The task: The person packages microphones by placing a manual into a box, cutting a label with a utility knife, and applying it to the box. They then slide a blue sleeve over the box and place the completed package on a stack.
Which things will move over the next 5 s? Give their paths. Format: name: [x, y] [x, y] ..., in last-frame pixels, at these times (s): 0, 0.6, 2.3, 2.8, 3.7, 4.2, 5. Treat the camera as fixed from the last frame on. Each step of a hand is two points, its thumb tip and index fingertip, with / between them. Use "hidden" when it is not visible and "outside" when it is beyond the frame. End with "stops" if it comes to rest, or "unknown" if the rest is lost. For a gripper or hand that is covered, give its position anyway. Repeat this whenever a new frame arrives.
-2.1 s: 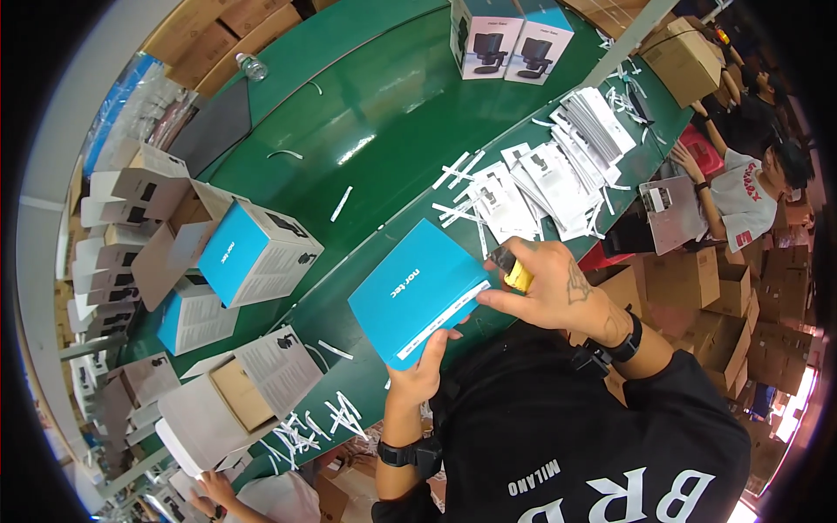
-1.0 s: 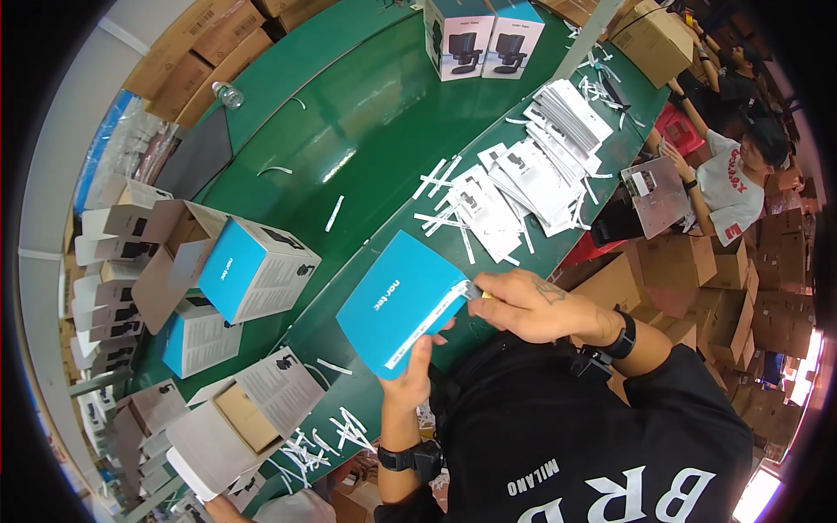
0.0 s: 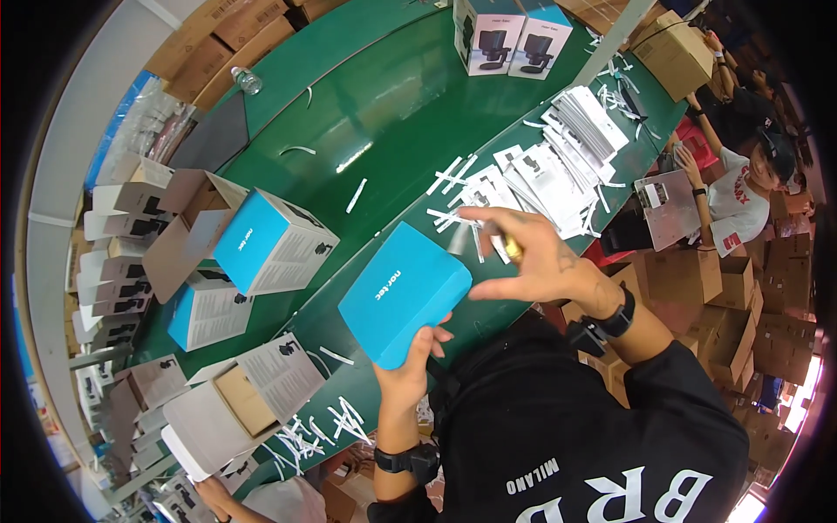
closed blue-topped microphone box: [404, 294] [398, 297] [394, 149] [344, 104] stops
yellow utility knife: [507, 245] [470, 311] [517, 266] [543, 214] [546, 198] [570, 192] [474, 327]
microphone box with open white lid: [194, 229] [194, 229] [194, 229] [214, 178] [337, 363] [407, 278] [415, 262]
white folded manual: [492, 196] [492, 196] [492, 196] [510, 191] [518, 204] [528, 173] [427, 323]
narrow white label strip: [458, 241] [452, 259] hidden hidden hidden hidden hidden
left hand: [424, 327]/[421, 304] [393, 356]/[367, 344] [391, 229]/[392, 144] [264, 142]/[248, 109] [308, 424]/[294, 416] [397, 371]/[400, 363] [384, 355]/[389, 348]
right hand: [476, 290]/[470, 236] [459, 300]/[446, 294] [497, 270]/[496, 264] [525, 218]/[537, 203] [535, 205]/[545, 201] [558, 199]/[561, 197] [463, 328]/[460, 316]

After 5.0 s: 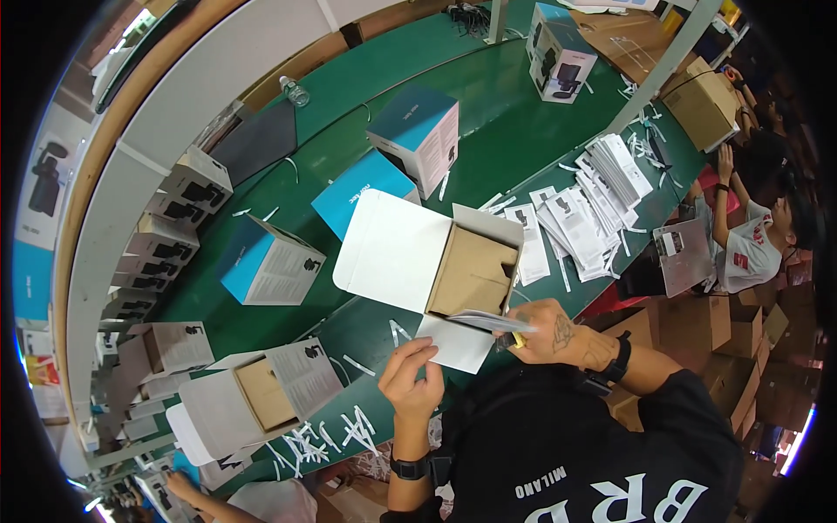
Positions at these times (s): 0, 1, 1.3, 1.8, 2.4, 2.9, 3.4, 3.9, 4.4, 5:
yellow utility knife: [513, 340] [504, 281] [499, 278] [499, 295] [499, 264] [404, 323] [397, 323] [397, 351] [393, 327] [394, 337]
microphone box with open white lid: [464, 278] [445, 302] [445, 300] [438, 306] [429, 315] [419, 323] [414, 316] [411, 320] [412, 327] [415, 320]
left hand: [429, 358]/[437, 351] [479, 348]/[462, 300] [477, 349]/[462, 300] unknown
right hand: [503, 340]/[502, 328] [509, 292]/[499, 269] [508, 287]/[496, 267] [496, 302]/[483, 287] [506, 280]/[496, 262] [415, 330]/[407, 318] [408, 328]/[398, 317] [405, 347]/[393, 340] [403, 332]/[397, 322] [392, 350]/[393, 334]

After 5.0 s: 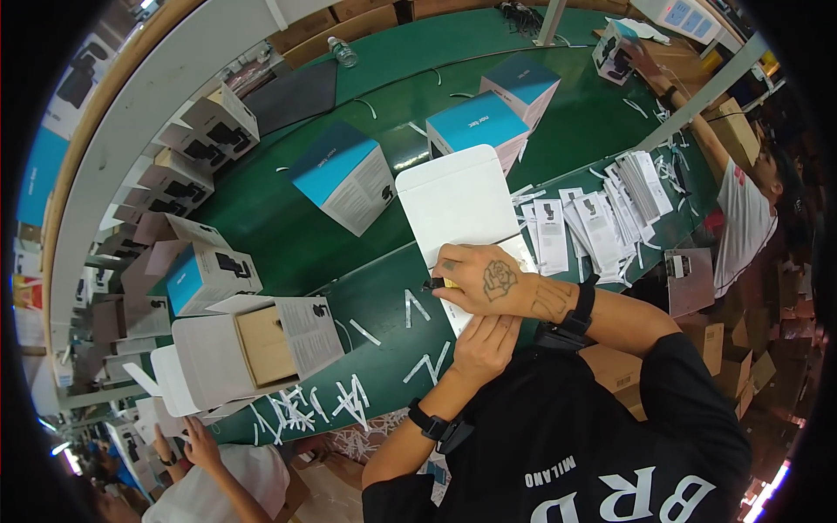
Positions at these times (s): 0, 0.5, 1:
yellow utility knife: [442, 282] [462, 270] [554, 217]
left hand: [506, 329]/[516, 313] [512, 327]/[519, 307] [522, 308]/[510, 284]
right hand: [439, 295]/[441, 279] [461, 277]/[467, 259] [534, 176]/[512, 165]

